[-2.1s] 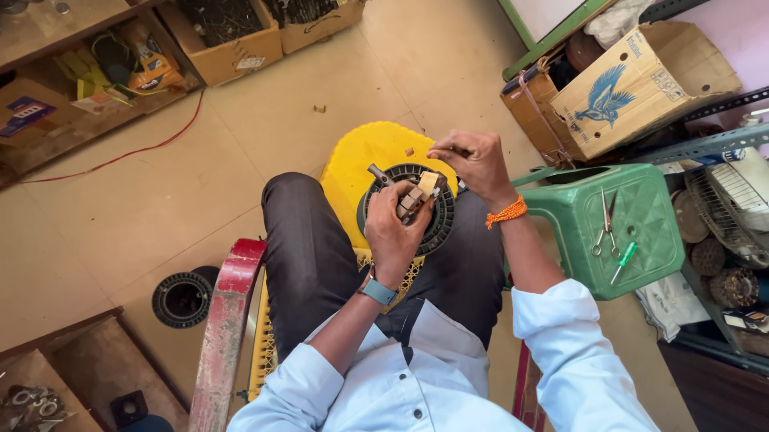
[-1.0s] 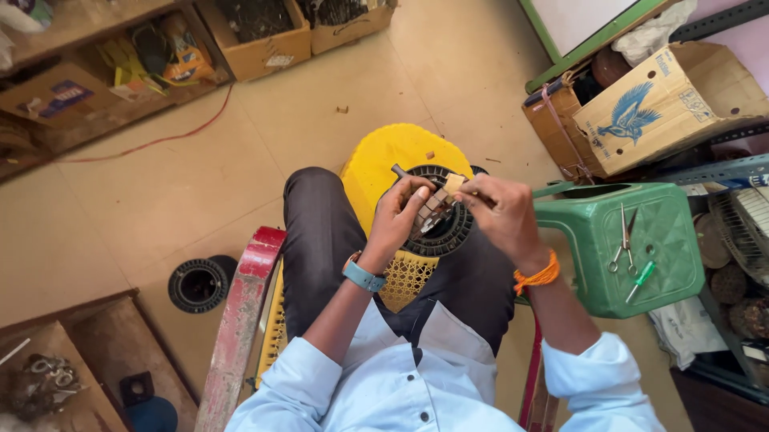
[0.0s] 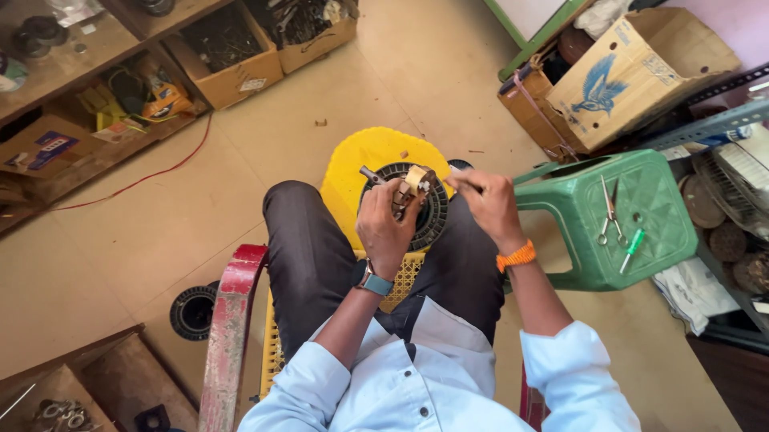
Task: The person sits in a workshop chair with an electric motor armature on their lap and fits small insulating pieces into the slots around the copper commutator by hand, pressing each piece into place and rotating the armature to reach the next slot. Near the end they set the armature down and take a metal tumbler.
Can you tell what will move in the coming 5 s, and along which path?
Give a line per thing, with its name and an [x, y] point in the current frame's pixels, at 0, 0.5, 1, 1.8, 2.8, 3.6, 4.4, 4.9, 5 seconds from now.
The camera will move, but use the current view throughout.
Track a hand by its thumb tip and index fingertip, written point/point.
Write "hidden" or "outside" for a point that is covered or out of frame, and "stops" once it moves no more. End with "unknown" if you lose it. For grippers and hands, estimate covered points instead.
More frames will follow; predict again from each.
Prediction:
motor armature with metal shaft: [411, 192] [412, 193] [413, 196] [416, 197] [411, 206] [405, 207] stops
left hand: [420, 196]/[400, 180] [419, 200]/[402, 189] [421, 203]/[408, 187] [421, 205]/[412, 186] [399, 177]/[387, 154] [389, 177]/[387, 164] [393, 166]/[392, 153] [377, 174]/[367, 162] [375, 184]/[363, 169]
right hand: [454, 180]/[453, 175] [429, 150]/[433, 146] [453, 159]/[457, 158] [420, 157]/[427, 150] [385, 155]/[394, 144] [438, 211]/[435, 194] [425, 197]/[425, 190] [420, 211]/[421, 199] [420, 221]/[419, 198]

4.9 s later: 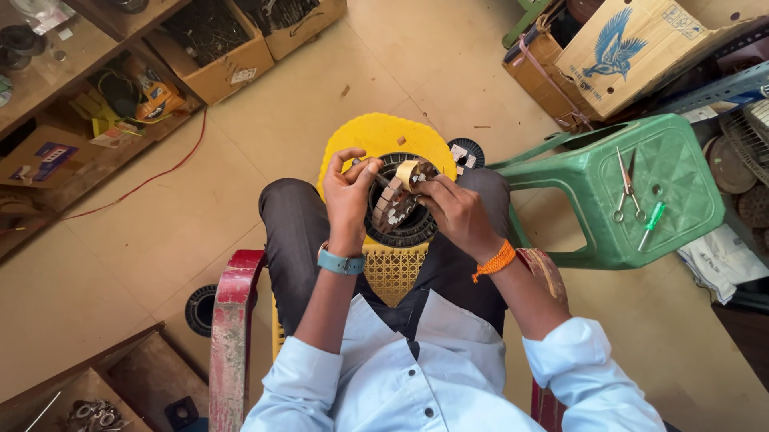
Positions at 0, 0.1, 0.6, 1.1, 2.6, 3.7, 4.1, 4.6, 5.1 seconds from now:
left hand: [372, 165]/[361, 153] [371, 175]/[358, 161] [351, 189]/[340, 182] [358, 167]/[327, 127] [415, 192]/[390, 167] [424, 188]/[410, 166] [429, 194]/[410, 168] [418, 189]/[412, 162] [419, 190]/[418, 164]
right hand: [419, 202]/[419, 190] [420, 212]/[418, 188] [429, 224]/[424, 199] [368, 167]/[347, 141] [431, 234]/[430, 234] [468, 131]/[467, 128] [486, 213]/[483, 211] [472, 141]/[472, 141] [410, 124]/[413, 119]

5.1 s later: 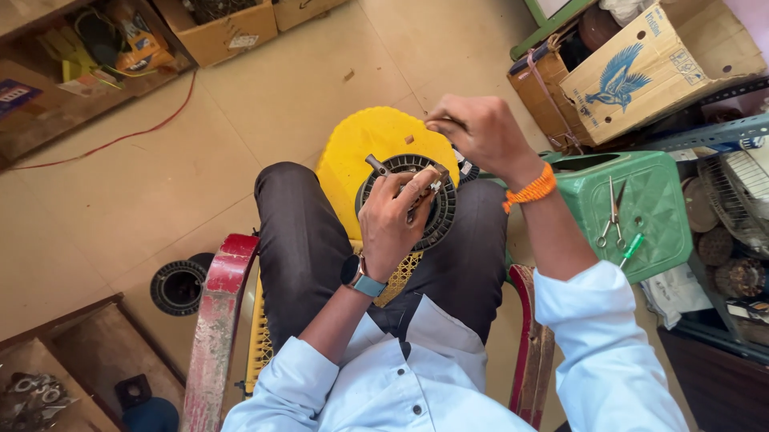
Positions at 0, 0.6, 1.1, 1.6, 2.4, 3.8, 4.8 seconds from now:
left hand: [429, 194]/[434, 169] [413, 182]/[410, 169] [407, 179]/[411, 172] [398, 170]/[401, 166] [420, 182]/[430, 167] [419, 208]/[409, 150] [426, 203]/[405, 151]
right hand: [430, 126]/[434, 121] [419, 149]/[427, 143] [448, 197]/[450, 200] [424, 203]/[422, 207] [416, 235]/[418, 232] [452, 248]/[451, 242] [442, 160]/[450, 156]

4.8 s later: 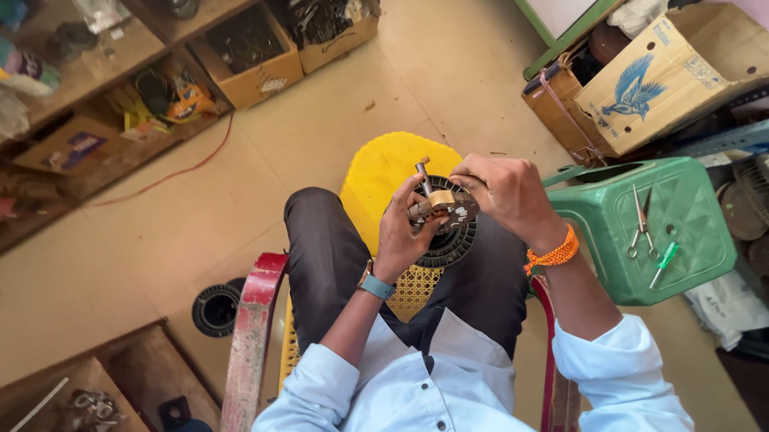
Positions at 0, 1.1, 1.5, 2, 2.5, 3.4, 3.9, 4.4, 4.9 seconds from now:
left hand: [443, 220]/[420, 172] [424, 184]/[433, 176] [444, 214]/[430, 186] [444, 207]/[427, 190] [415, 170]/[416, 150] [420, 188]/[426, 170] [442, 206]/[423, 192] [450, 216]/[435, 182] [431, 181]/[434, 173]
right hand: [454, 178]/[462, 174] [450, 215]/[461, 219] [459, 239]/[462, 242] [459, 162]/[473, 163] [431, 157]/[438, 148] [449, 236]/[453, 243] [487, 182]/[491, 180] [436, 160]/[443, 151] [447, 180]/[459, 178]

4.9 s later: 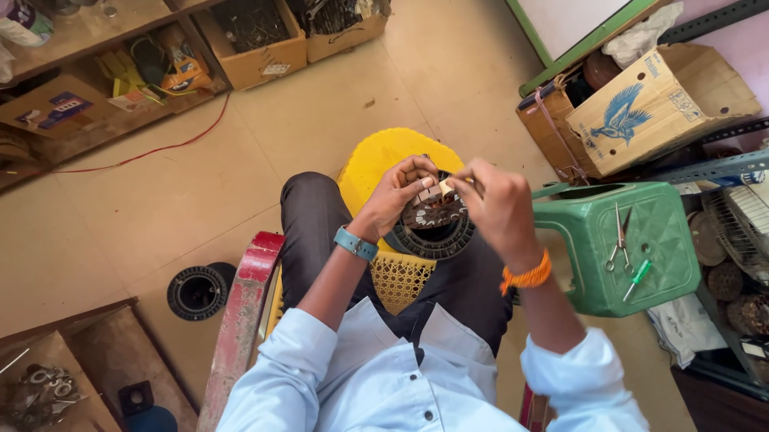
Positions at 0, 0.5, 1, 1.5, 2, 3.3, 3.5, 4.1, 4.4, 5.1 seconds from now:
left hand: [433, 179]/[436, 172] [435, 209]/[424, 174] [443, 203]/[425, 184] [448, 208]/[432, 186] [451, 207]/[435, 169] [444, 202]/[428, 186] [446, 203]/[430, 183] [449, 205]/[432, 186] [446, 200]/[429, 181] [453, 208]/[431, 179]
right hand: [451, 177]/[463, 177] [448, 231]/[447, 233] [460, 163]/[471, 164] [446, 162]/[456, 154] [428, 161]/[434, 152] [484, 172]/[489, 174] [471, 165]/[478, 164] [484, 214]/[483, 214] [470, 185]/[476, 180] [443, 152]/[450, 146]

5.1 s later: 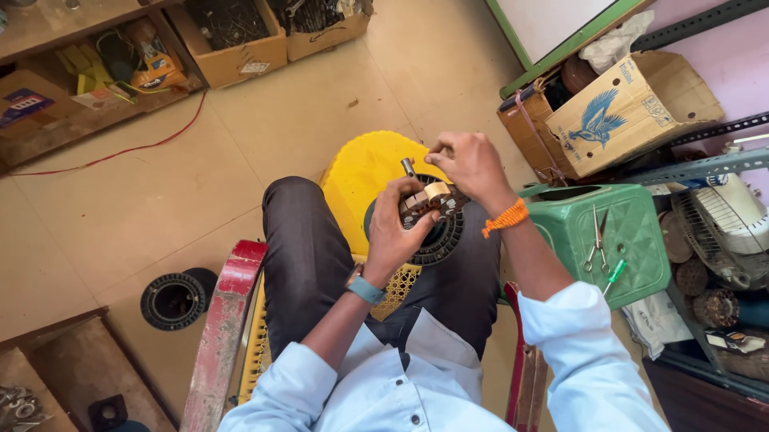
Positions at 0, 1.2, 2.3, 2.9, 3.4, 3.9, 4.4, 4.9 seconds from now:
motor armature with metal shaft: [433, 203] [419, 201] [430, 203] [418, 209] [420, 201] [423, 198] [430, 200] [431, 201]
left hand: [437, 213]/[416, 184] [401, 175]/[405, 172] [432, 211]/[419, 190] [412, 188]/[409, 180] [406, 174]/[406, 173] [424, 204]/[406, 187] [437, 208]/[416, 189] [429, 208]/[415, 189]
right hand: [427, 157]/[434, 150] [421, 238]/[415, 243] [428, 160]/[433, 156] [427, 186]/[435, 183] [414, 230]/[415, 237] [483, 192]/[486, 197] [465, 194]/[471, 199] [475, 195]/[476, 194]

